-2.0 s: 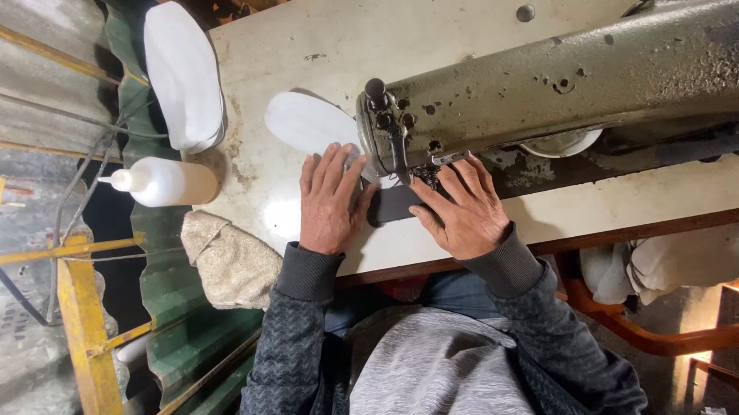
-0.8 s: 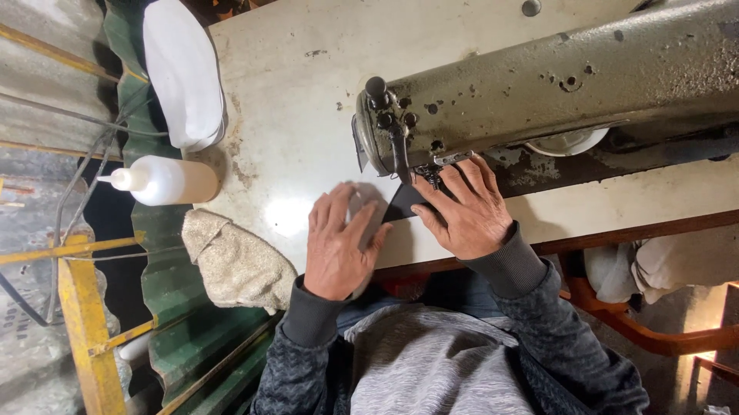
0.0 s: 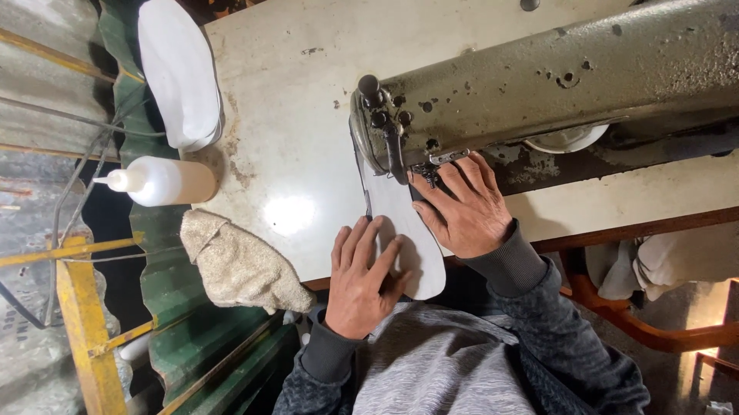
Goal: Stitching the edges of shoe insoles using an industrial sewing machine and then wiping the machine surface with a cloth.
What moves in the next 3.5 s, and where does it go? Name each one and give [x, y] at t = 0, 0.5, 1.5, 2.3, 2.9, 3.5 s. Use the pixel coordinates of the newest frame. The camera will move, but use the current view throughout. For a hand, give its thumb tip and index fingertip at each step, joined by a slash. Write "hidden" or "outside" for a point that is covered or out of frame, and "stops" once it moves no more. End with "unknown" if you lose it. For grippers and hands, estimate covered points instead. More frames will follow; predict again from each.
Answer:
white shoe insole: [400, 219] [395, 209] [389, 197] [386, 191] [384, 187] [383, 182]
left hand: [414, 270]/[402, 239] [427, 291]/[410, 253] [414, 268]/[397, 238] [404, 251]/[392, 221] [398, 239]/[386, 210] [388, 227]/[379, 199]

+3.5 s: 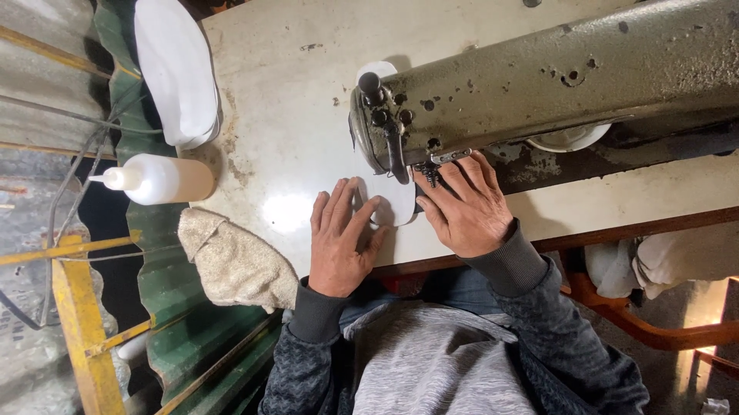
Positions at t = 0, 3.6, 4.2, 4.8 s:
white shoe insole: [383, 182] [382, 162] stops
white shoe insole: hidden hidden [373, 312] [405, 281]

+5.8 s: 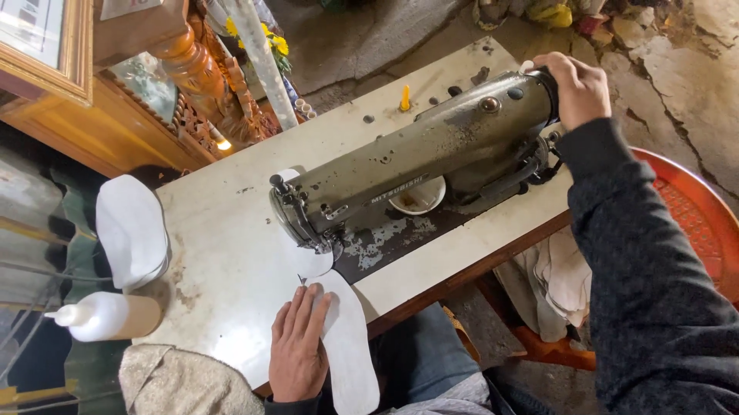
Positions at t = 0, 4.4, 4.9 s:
white shoe insole: [346, 342] [343, 326] [337, 316]
left hand: [304, 334]/[328, 294] [319, 310]/[325, 287] [314, 302]/[322, 278]

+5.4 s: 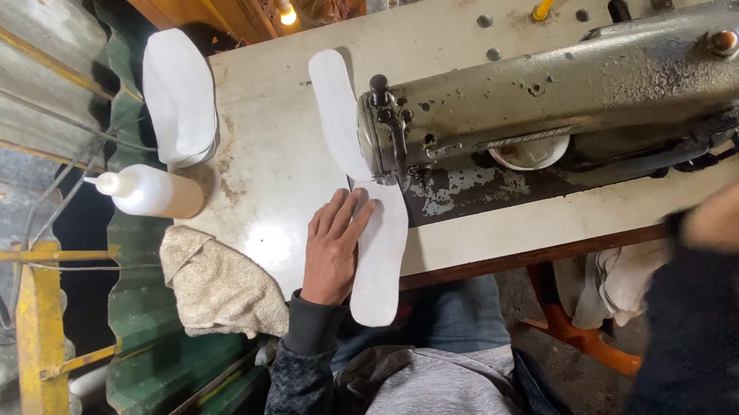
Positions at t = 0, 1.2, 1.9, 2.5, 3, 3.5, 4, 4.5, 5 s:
white shoe insole: [338, 115] [315, 125] [187, 100] stops
white shoe insole: [379, 251] [392, 226] [386, 212] [379, 198] [379, 199] [384, 196] [370, 186] [349, 153] [317, 183]
left hand: [363, 232]/[372, 203] [289, 159]/[291, 135] [331, 221]/[309, 192] [393, 256]/[378, 219] [391, 247]/[376, 214] [393, 233]/[374, 192] [390, 218]/[371, 178] [384, 207]/[369, 165] [380, 222]/[355, 189]

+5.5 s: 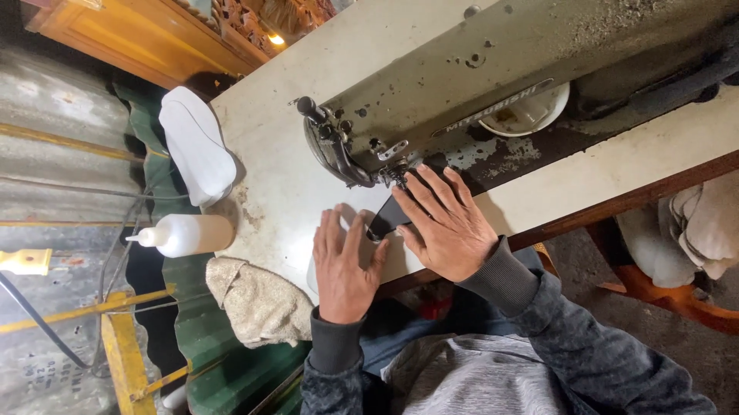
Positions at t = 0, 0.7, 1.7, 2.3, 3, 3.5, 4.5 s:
white shoe insole: [350, 225] [396, 230] [386, 211] [382, 205] [374, 199] [370, 197] [359, 186]
left hand: [388, 240]/[366, 215] [436, 296]/[412, 258] [410, 280]/[393, 248] [400, 262]/[381, 230] [390, 243]/[370, 209] [385, 232]/[365, 201] [381, 216]/[360, 184]
right hand: [398, 229]/[395, 190] [412, 218]/[397, 193] [414, 221]/[398, 197] [411, 219]/[398, 200] [410, 219]/[398, 199] [409, 219]/[398, 198] [392, 231]/[396, 194]

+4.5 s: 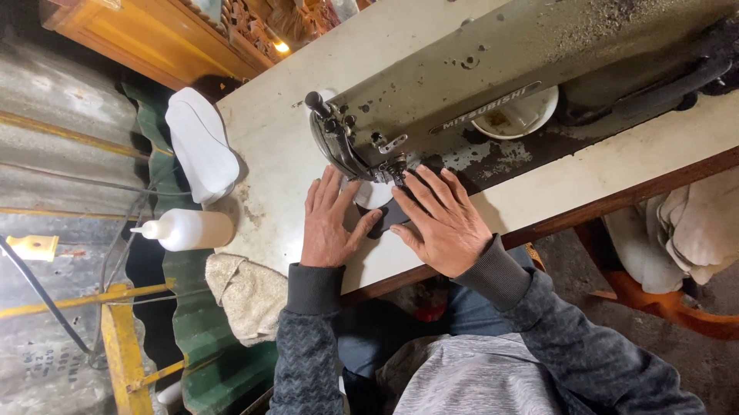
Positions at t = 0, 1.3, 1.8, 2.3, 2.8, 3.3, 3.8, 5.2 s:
white shoe insole: [360, 184] [366, 219] [379, 215] [384, 216] [383, 214] [382, 209] [378, 202] [381, 197]
left hand: [381, 214]/[361, 183] [386, 242]/[379, 218] [396, 254]/[389, 229] [420, 274]/[401, 242] [420, 279]/[403, 248] [409, 266]/[399, 243] [407, 255]/[394, 231] [394, 225]/[379, 205]
right hand: [391, 227]/[396, 192] [398, 226]/[397, 191] [404, 220]/[399, 192] [407, 219]/[401, 192] [407, 218]/[400, 189] [408, 218]/[401, 190] [408, 216]/[401, 190] [414, 213]/[398, 192]

